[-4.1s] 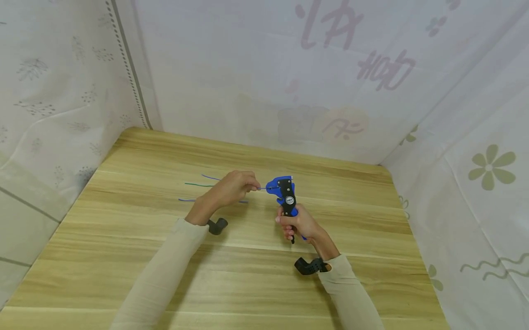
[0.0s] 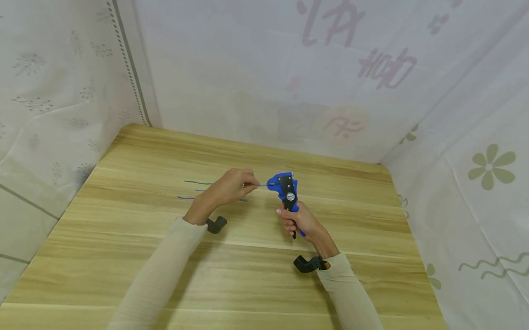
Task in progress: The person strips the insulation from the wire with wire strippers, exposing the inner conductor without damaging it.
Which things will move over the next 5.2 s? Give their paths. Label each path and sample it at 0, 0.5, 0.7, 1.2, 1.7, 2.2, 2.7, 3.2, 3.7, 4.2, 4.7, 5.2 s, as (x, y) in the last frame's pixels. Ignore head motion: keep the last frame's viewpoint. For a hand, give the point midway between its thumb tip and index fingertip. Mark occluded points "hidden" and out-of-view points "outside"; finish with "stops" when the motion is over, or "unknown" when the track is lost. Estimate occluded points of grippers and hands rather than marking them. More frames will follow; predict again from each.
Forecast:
short blue wire: (236, 187) (235, 187) (234, 185) (229, 181) (229, 180) (229, 182) (224, 181) (223, 181) (220, 182) stops
left hand: (251, 188) (250, 186) (250, 186) (246, 183) (246, 182) (247, 183) (241, 183) (239, 181) (236, 183) (234, 184) stops

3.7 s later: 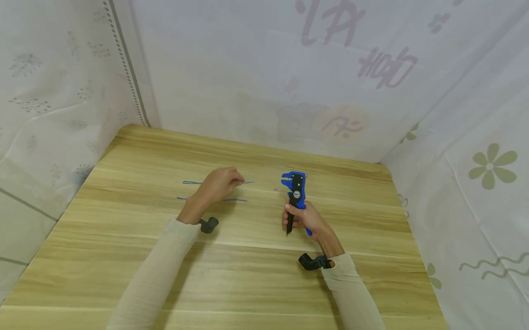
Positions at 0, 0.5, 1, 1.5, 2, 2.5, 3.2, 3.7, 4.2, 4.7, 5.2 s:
blue and black wire stripper: (297, 197) (298, 197) (299, 198) (297, 198) (296, 199) (295, 199) (295, 200) (295, 200) (292, 204) (289, 205) (288, 204)
short blue wire: (212, 198) (212, 198) (212, 198) (212, 198) (212, 198) (212, 198) (215, 194) (219, 188) (233, 188) (240, 188) (242, 188)
left hand: (236, 183) (233, 184) (233, 187) (232, 186) (230, 187) (229, 194) (223, 196) (225, 188) (240, 187) (244, 187) (248, 188)
right hand: (279, 208) (280, 208) (281, 209) (279, 211) (278, 212) (277, 211) (278, 212) (278, 213) (276, 217) (272, 219) (271, 220)

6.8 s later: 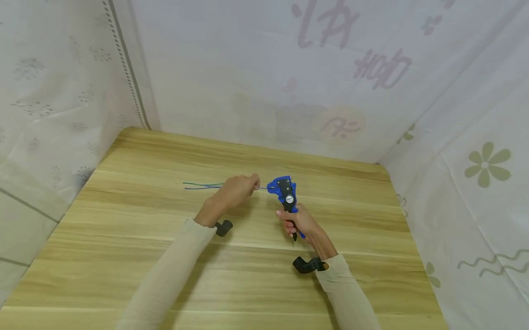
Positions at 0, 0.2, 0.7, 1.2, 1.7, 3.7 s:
blue and black wire stripper: (288, 202) (288, 202) (289, 203) (290, 202) (292, 202) (319, 199)
right hand: (274, 216) (273, 216) (273, 220) (274, 216) (275, 217) (294, 213)

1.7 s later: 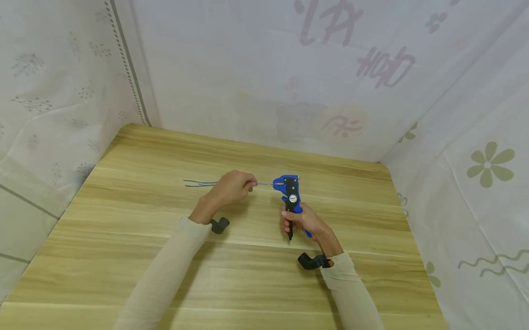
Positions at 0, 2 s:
blue and black wire stripper: (293, 201) (320, 198)
right hand: (275, 216) (295, 212)

